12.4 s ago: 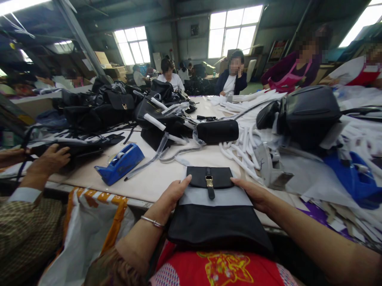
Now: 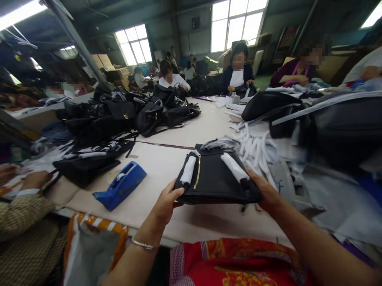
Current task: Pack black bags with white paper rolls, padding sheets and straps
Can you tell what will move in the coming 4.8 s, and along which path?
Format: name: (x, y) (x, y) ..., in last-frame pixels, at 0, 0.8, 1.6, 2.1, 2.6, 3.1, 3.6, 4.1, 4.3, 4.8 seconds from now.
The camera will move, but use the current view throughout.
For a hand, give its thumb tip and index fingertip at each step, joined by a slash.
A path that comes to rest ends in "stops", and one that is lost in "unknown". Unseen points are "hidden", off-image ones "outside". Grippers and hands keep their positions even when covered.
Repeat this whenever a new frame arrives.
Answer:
black bag with gold zipper and white-wrapped straps: (215, 179) (230, 258) (241, 265) (238, 266) (249, 265) (245, 261) (247, 260) (246, 256) (244, 249) (240, 247)
left hand: (183, 190)/(183, 181) (197, 222)/(192, 220) (212, 239)/(208, 229) (203, 240)/(204, 234) (217, 249)/(214, 233) (208, 208)/(216, 214) (215, 214)/(215, 209) stops
right hand: (244, 169)/(232, 174) (286, 261)/(267, 254) (281, 249)/(266, 243) (276, 238)/(266, 231) (276, 221)/(266, 215) (262, 220)/(253, 208) (264, 205)/(254, 206) (269, 187)/(267, 183) (267, 160)/(262, 155) (226, 140)/(226, 137)

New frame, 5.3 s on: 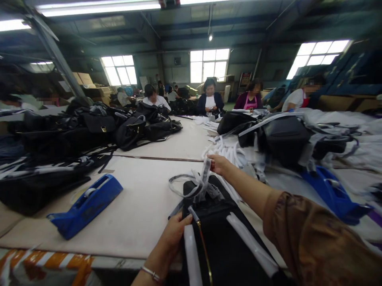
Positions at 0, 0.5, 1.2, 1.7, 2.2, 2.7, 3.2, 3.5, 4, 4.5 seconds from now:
black bag with gold zipper and white-wrapped straps: (221, 241) (220, 241) (219, 237) (223, 250) (226, 253) (227, 250) (229, 248) (229, 251) (227, 255) (235, 252)
left hand: (193, 215)/(196, 216) (194, 215)/(197, 213) (195, 215)/(199, 214) (197, 215)/(198, 216) (202, 206)/(200, 212) (206, 209)/(203, 209) (202, 254)/(199, 249) (201, 253)/(193, 237) (202, 251)/(198, 241) (210, 274)/(209, 269)
right hand: (202, 150)/(205, 158) (196, 174)/(190, 174) (217, 156)/(215, 147) (234, 173)/(231, 171) (234, 207)/(232, 208) (243, 212)/(241, 213) (252, 240)/(252, 247) (254, 241)/(256, 248) (267, 273)/(251, 238) outside/(266, 284)

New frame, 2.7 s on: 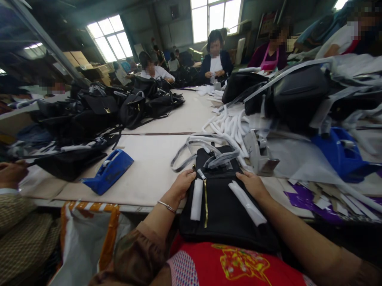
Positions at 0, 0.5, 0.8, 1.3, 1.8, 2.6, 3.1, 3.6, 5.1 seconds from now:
black bag with gold zipper and white-wrapped straps: (221, 203) (222, 201) (222, 203) (219, 205) (225, 203) (230, 195) (222, 196) (212, 197) (214, 176)
left hand: (200, 171)/(199, 173) (195, 203)/(194, 200) (195, 203)/(190, 193) (195, 201)/(193, 195) (200, 215)/(200, 211) (202, 205)/(191, 199) unknown
right hand: (236, 173)/(234, 175) (241, 194)/(241, 199) (242, 195)/(245, 200) (244, 213)/(238, 192) (254, 226)/(245, 221) (230, 250)/(208, 228) unknown

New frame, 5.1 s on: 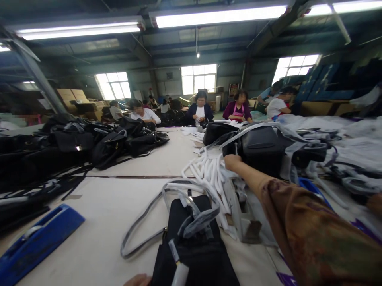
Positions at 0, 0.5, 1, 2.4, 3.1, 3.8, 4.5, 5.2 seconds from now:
black bag with gold zipper and white-wrapped straps: (194, 250) (194, 250) hidden outside outside outside outside outside
white padding sheet: hidden hidden (179, 174) outside outside stops
right hand: (222, 162)/(224, 158) (217, 152)/(219, 152) (186, 202)/(186, 204) (222, 245)/(222, 241) (198, 213)/(199, 198) (200, 218)/(193, 199) (200, 208)/(204, 190) (223, 186)/(211, 179)

